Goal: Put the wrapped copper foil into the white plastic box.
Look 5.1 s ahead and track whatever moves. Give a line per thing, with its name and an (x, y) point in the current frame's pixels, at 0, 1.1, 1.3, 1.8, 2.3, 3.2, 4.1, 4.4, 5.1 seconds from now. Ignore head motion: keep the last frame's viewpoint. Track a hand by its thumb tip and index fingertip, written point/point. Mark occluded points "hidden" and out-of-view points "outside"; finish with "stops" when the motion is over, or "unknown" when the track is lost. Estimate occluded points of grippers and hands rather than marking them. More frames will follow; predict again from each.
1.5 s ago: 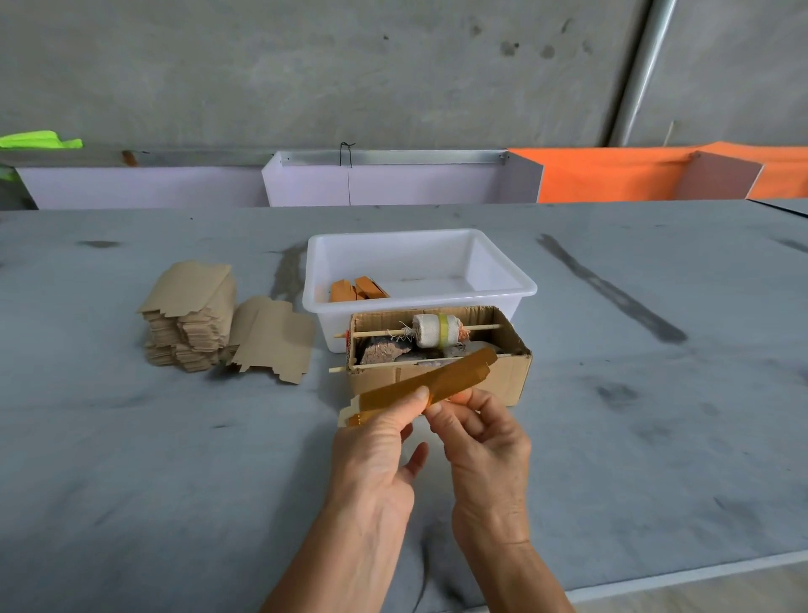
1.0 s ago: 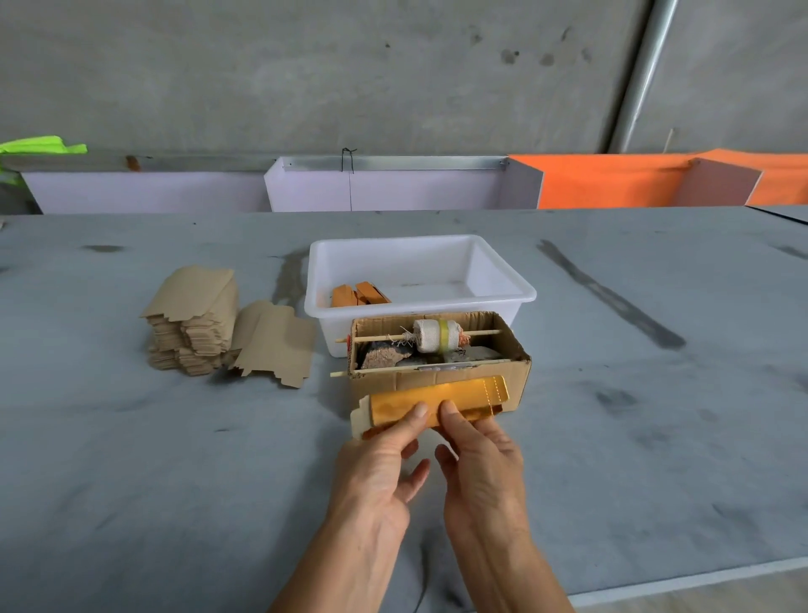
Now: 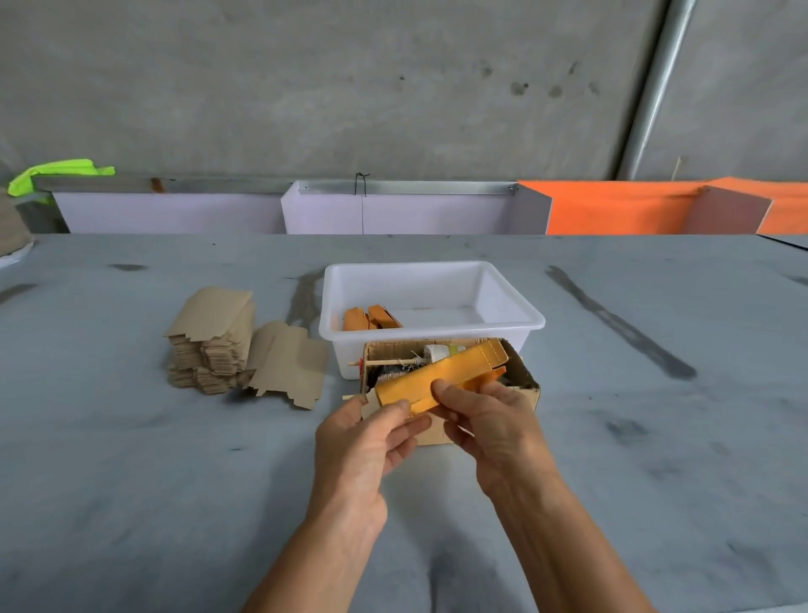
copper foil sheet: (437, 377) (385, 293) (383, 299) (377, 313) stops
copper foil sheet: (292, 364) (292, 364) (292, 364) (297, 358) (301, 365) (425, 412) (444, 492) (444, 488) (449, 483)
left hand: (407, 399)/(400, 389) (313, 287)/(321, 281) (276, 298)/(285, 293) (236, 324)/(244, 317) (242, 339)/(251, 332) (371, 397)/(371, 395) (417, 502)/(407, 509) (414, 503)/(387, 509) (410, 542)/(425, 547)
right hand: (429, 387)/(437, 385) (396, 296)/(395, 301) (345, 288)/(346, 293) (288, 398)/(284, 383) (293, 447)/(291, 438) (466, 401)/(459, 398) (480, 506)/(482, 508) (480, 513)/(493, 515) (471, 542)/(449, 541)

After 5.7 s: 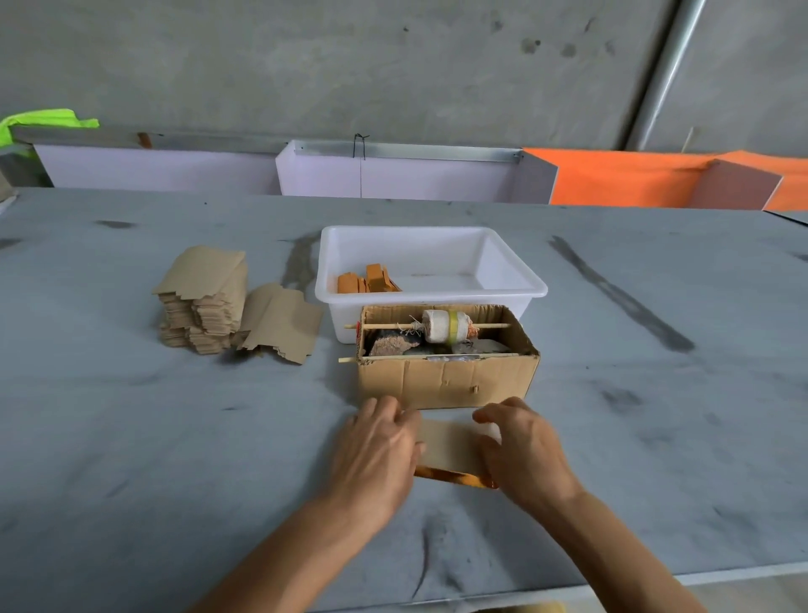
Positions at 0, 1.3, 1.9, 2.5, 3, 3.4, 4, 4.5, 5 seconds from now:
copper foil sheet: (449, 451) (440, 466) (435, 470) (425, 470) (431, 470) (431, 472) (435, 471) (427, 438) (424, 411)
left hand: (428, 430)/(425, 403) (415, 435)/(404, 417) (408, 437)/(412, 429) (396, 433)/(408, 433) (382, 503)/(378, 497) (415, 432)/(417, 422) (413, 486)/(406, 471) (392, 445)/(384, 455) (383, 402)/(379, 396)
right hand: (487, 428)/(470, 404) (472, 435)/(464, 423) (469, 428)/(448, 422) (460, 432)/(447, 437) (469, 460)/(462, 469) (483, 472)/(458, 469) (463, 514)/(470, 482) (475, 428)/(480, 441) (473, 411)/(468, 404)

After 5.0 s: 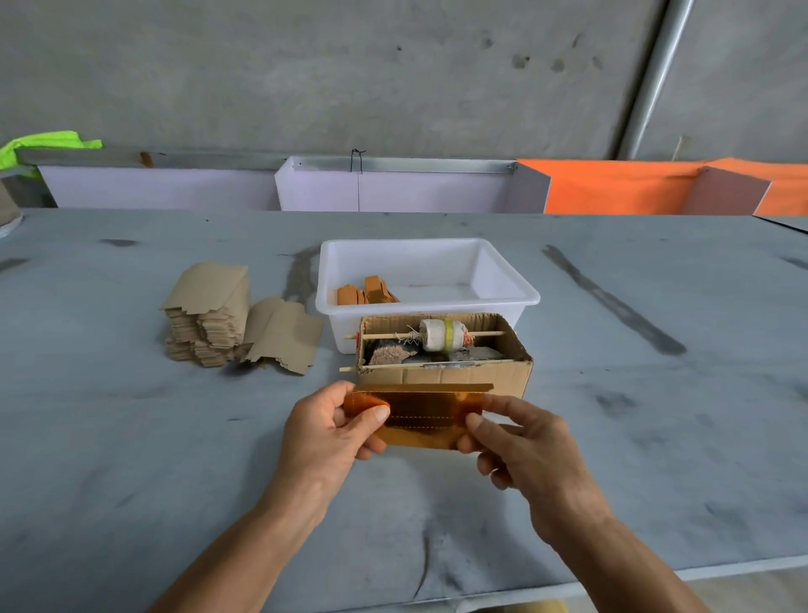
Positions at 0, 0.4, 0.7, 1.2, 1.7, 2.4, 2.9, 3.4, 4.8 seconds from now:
copper foil sheet: (422, 416) (434, 397) (436, 403) (436, 389) (427, 384) (425, 384) (423, 394) (430, 385) (422, 393)
left hand: (383, 409)/(379, 403) (392, 401)/(383, 400) (393, 405)/(393, 410) (398, 401)/(398, 401) (390, 406)/(386, 394) (394, 390)/(381, 388) (424, 409)/(398, 387) (382, 385)/(403, 387) (425, 417)/(415, 396)
right hand: (468, 415)/(464, 408) (476, 402)/(467, 416) (481, 404)/(473, 413) (477, 404)/(469, 409) (473, 410)/(476, 411) (463, 404)/(498, 368) (418, 410)/(437, 402) (468, 397)/(465, 396) (433, 415)/(423, 413)

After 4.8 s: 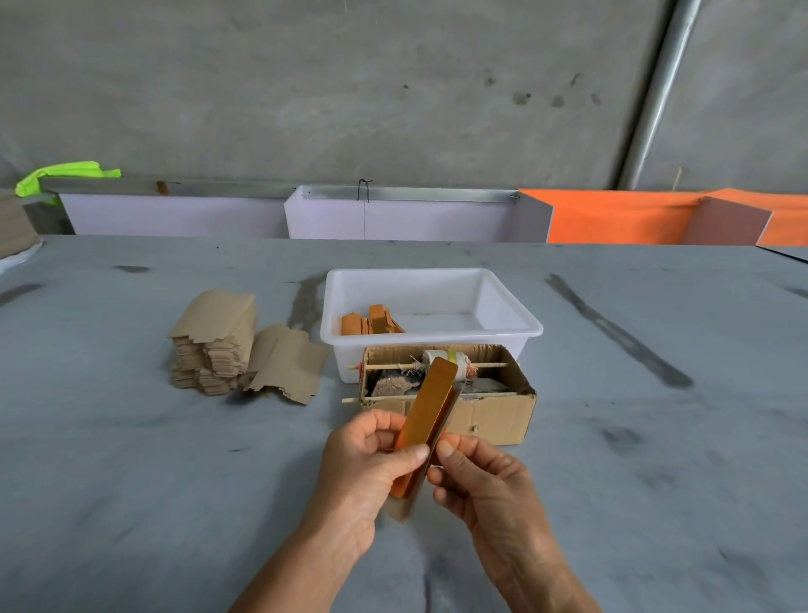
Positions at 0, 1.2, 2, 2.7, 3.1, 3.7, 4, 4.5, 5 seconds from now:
left hand: (427, 452)/(417, 430) (438, 458)/(429, 441) (418, 429)/(409, 422) (417, 434)/(410, 421) (419, 437)/(411, 426) (425, 437)/(431, 437) stops
right hand: (435, 451)/(425, 448) (447, 438)/(452, 440) (473, 367)/(471, 375) (455, 380)/(470, 370) (453, 381)/(466, 372) (465, 371)/(466, 366) (459, 378)/(469, 362) (462, 401)/(477, 396) (459, 407)/(475, 409)

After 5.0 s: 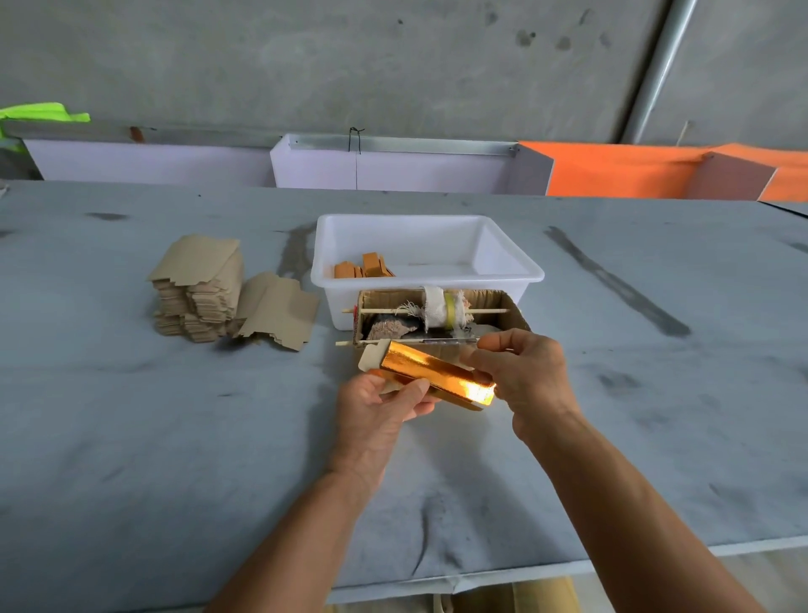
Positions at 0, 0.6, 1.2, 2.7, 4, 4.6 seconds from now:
copper foil sheet: (431, 373) (404, 368) (390, 359) (383, 382) (388, 365) (407, 368)
left hand: (427, 382)/(426, 377) (404, 374)/(401, 368) (402, 363)/(399, 352) (395, 373)/(379, 371) (394, 351)/(377, 359) (410, 363)/(396, 375)
right hand: (458, 349)/(475, 350) (469, 363)/(468, 354) (421, 373)/(423, 361) (393, 401)/(416, 386) (392, 392)/(416, 378) (399, 395)/(419, 374)

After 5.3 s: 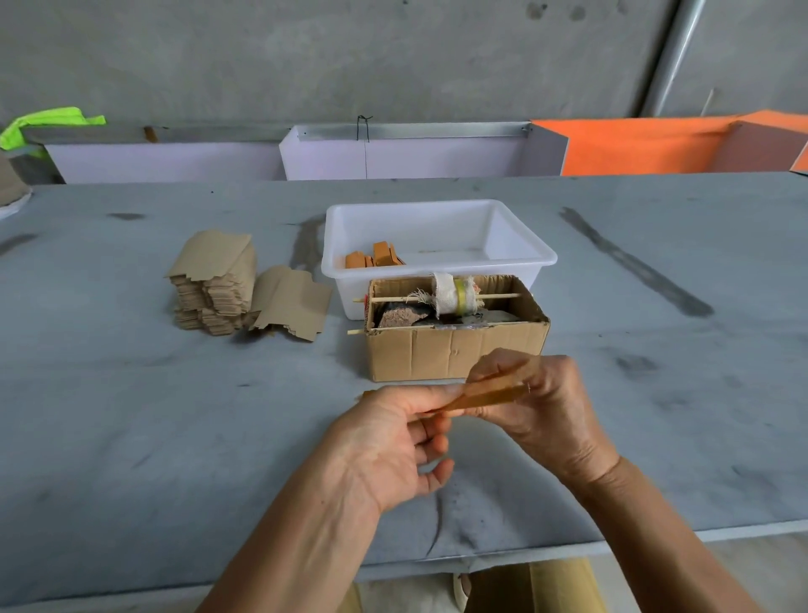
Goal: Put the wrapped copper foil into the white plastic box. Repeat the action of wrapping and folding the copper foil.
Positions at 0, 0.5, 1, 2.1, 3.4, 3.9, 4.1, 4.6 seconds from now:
copper foil sheet: (461, 397) (434, 364) (444, 357) (444, 287) (363, 250) stops
copper foil sheet: (292, 303) (292, 303) (292, 303) (292, 303) (292, 303) (289, 295) (286, 296) (350, 298)
left hand: (468, 397)/(463, 405) (445, 363)/(425, 361) (443, 371)/(435, 365) (410, 301)/(410, 296) (257, 226)/(276, 211) (246, 250)/(262, 233) (243, 261)/(255, 247) (299, 257)/(299, 246)
right hand: (447, 400)/(463, 395) (443, 381)/(445, 376) (444, 371)/(460, 366) (430, 310)/(429, 316) (276, 287)/(275, 286) (297, 339)/(287, 339) (298, 332)/(287, 334) (379, 284)/(385, 309)

